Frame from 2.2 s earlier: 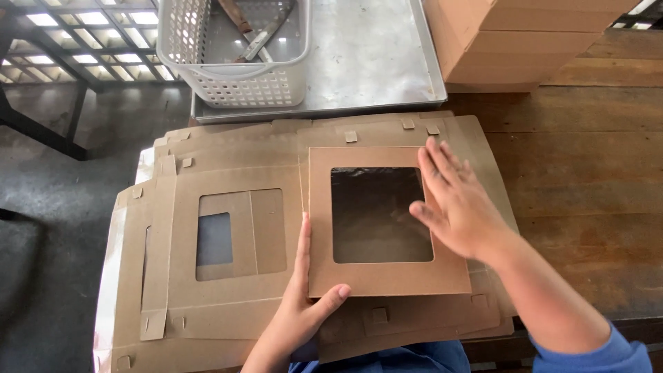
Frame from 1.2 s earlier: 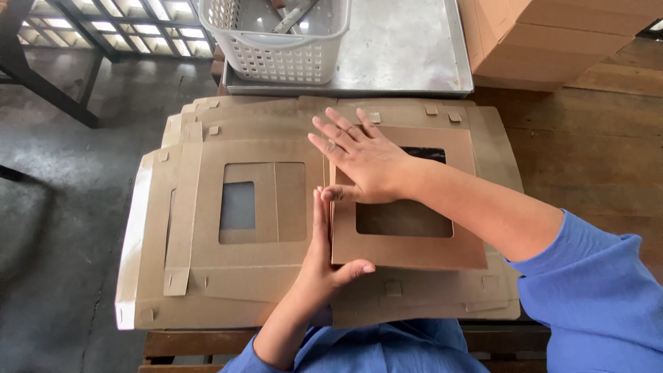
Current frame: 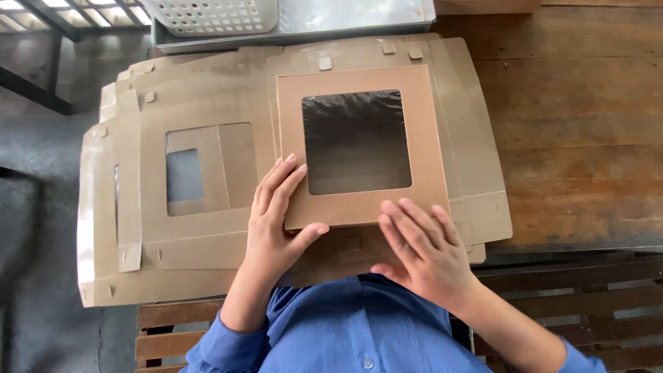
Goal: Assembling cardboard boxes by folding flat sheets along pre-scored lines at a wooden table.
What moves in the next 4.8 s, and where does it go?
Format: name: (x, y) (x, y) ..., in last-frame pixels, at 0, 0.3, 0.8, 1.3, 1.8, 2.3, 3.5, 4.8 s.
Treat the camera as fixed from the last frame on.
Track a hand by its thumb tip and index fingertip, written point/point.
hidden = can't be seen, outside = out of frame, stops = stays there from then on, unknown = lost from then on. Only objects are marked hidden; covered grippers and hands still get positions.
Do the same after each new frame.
brown cardboard box with clear window: (359, 147) (361, 145) (365, 144) (364, 147) (361, 171) (360, 167) (357, 164) (355, 156)
left hand: (334, 229)/(303, 166) (326, 217)/(288, 156) (329, 217)/(285, 153) (329, 221)/(283, 157) (266, 189)/(251, 169) (307, 191)/(247, 156) (300, 240)/(286, 203) (322, 230)/(284, 185)
right hand: (369, 269)/(377, 219) (445, 238)/(466, 179) (428, 127)/(417, 97) (408, 68)/(402, 79) (426, 147)/(428, 119) (397, 117)/(380, 65) (420, 72)/(448, 93) (412, 151)/(428, 80)

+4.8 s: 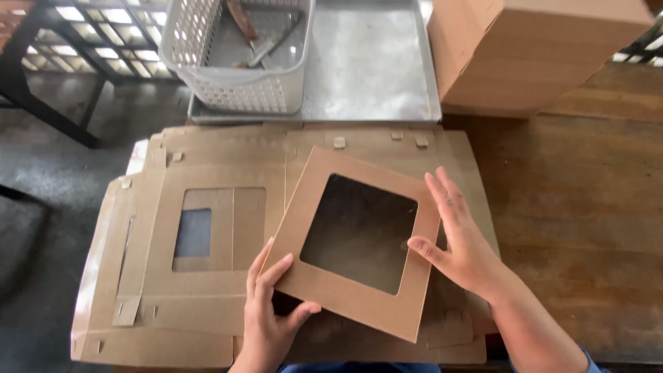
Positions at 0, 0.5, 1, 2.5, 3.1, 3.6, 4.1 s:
brown cardboard box with clear window: (357, 238) (359, 234) (358, 233) (357, 229) (357, 231) (396, 242) (362, 233)
left hand: (318, 309)/(287, 259) (319, 306)/(287, 259) (318, 299)/(288, 258) (413, 339)/(433, 324) (398, 338)/(407, 335) (352, 325)/(336, 275) (329, 296)/(312, 263)
right hand: (411, 240)/(429, 175) (411, 357)/(373, 297) (429, 219)/(430, 176) (422, 240)/(431, 203) (436, 190)/(434, 209) (480, 281)/(485, 251) (422, 292)/(431, 251)

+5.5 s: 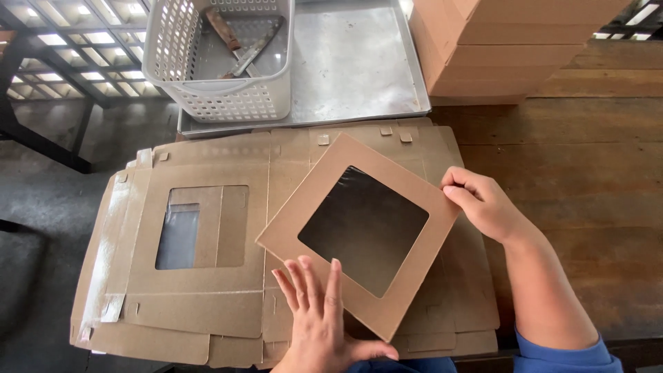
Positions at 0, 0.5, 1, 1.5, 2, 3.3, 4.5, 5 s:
brown cardboard box with clear window: (363, 232) (374, 246) (353, 222) (352, 222) (349, 222) (348, 221) (351, 260) (372, 266)
left hand: (399, 361)/(331, 263) (325, 338)/(308, 273) (413, 333)/(406, 288) (421, 335)/(425, 313) (417, 316)/(426, 306) (419, 332)/(418, 299) (336, 348)/(296, 287) (332, 346)/(293, 269)
right hand: (450, 189)/(457, 203) (452, 284)/(449, 286) (432, 266)/(436, 278) (416, 353)/(379, 306) (426, 268)/(397, 211) (435, 225)/(417, 172) (378, 180)/(364, 145) (394, 180)/(388, 185)

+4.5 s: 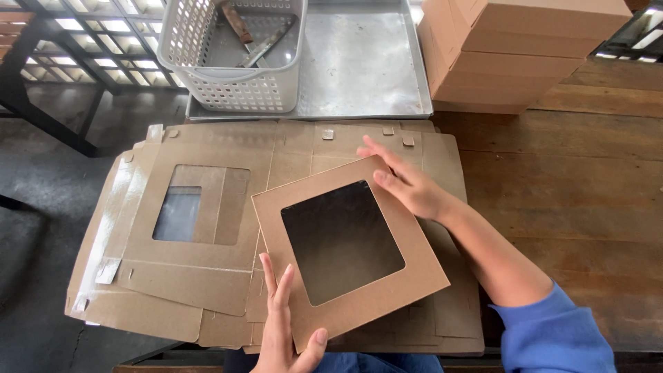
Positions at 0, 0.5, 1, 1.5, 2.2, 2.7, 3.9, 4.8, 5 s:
brown cardboard box with clear window: (345, 247) (365, 255) (360, 260) (363, 257) (378, 284) (386, 305) (599, 258) (629, 196) (628, 181)
left hand: (324, 329)/(290, 268) (321, 328)/(288, 252) (317, 337)/(278, 254) (321, 331)/(281, 256) (311, 342)/(302, 268) outside/(295, 287) (521, 280)/(513, 216) (523, 221)/(575, 197) (535, 209)/(578, 182)
right hand: (377, 172)/(365, 139) (393, 174)/(386, 180) (290, 234)/(277, 181) (455, 275)/(431, 244) (456, 367)/(482, 282) (479, 342)/(466, 289) (629, 344)/outside (655, 275)/outside (640, 259)/outside

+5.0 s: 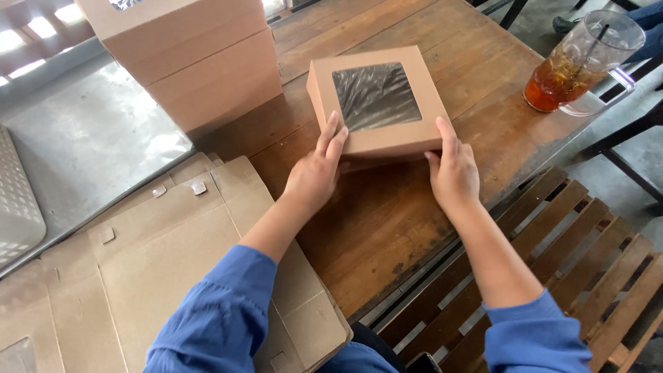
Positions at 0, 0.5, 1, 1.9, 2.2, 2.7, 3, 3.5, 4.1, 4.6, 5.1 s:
brown cardboard box with clear window: (376, 106) (345, 60) (315, 40) (300, 39) (295, 39) (285, 38) (281, 39) (277, 41) (228, 60) stops
left hand: (333, 171)/(342, 131) (304, 137)/(322, 85) (301, 118)/(316, 74) (295, 94)/(284, 90) (169, 85)/(116, 95) (132, 85)/(129, 86) (132, 82)/(130, 83) (145, 82)/(133, 81) (132, 66)/(20, 38) (108, 325)/(74, 281) (99, 306)/(63, 276)
right hand: (430, 156)/(443, 119) (405, 102)/(412, 66) (386, 70)/(390, 35) (359, 51)/(357, 14) (348, 56)/(352, 16) (337, 54)/(343, 16) (343, 52)/(339, 22) (349, 52)/(342, 24) (339, 94)/(342, 69) (142, 242)/(104, 229) (111, 237)/(106, 214)

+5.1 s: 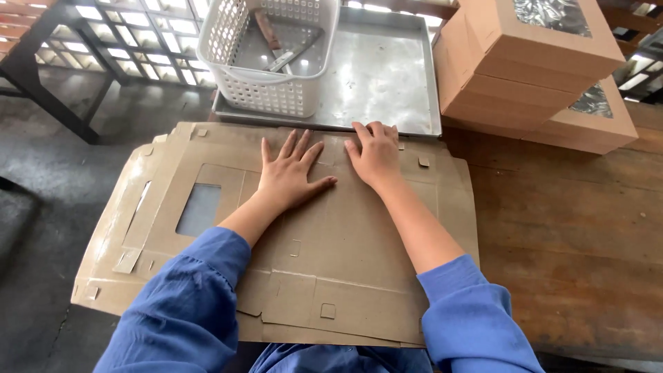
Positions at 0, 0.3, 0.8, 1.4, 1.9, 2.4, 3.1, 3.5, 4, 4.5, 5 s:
flat die-cut cardboard box sheet: (295, 226) (295, 226) (295, 226) (295, 226) (295, 226) (295, 226) (294, 229) (292, 226) (276, 224) (275, 231) (276, 232)
left hand: (335, 180)/(320, 145) (337, 178)/(321, 145) (336, 179)/(321, 145) (335, 180)/(322, 145) (336, 180)/(323, 145) (336, 177)/(324, 143) (335, 175)/(321, 146) (334, 178)/(319, 145) (388, 223)/(388, 175) (378, 204)/(381, 172) (369, 207)/(373, 161)
right hand: (348, 143)/(355, 127) (348, 144)/(356, 127) (353, 132)/(358, 132) (341, 127)/(344, 130) (340, 128)/(343, 132) (335, 163)/(353, 123) (463, 222)/(484, 201) (474, 260)/(496, 280) (410, 253)/(422, 212) (360, 297)/(366, 234) (361, 216)/(370, 161)

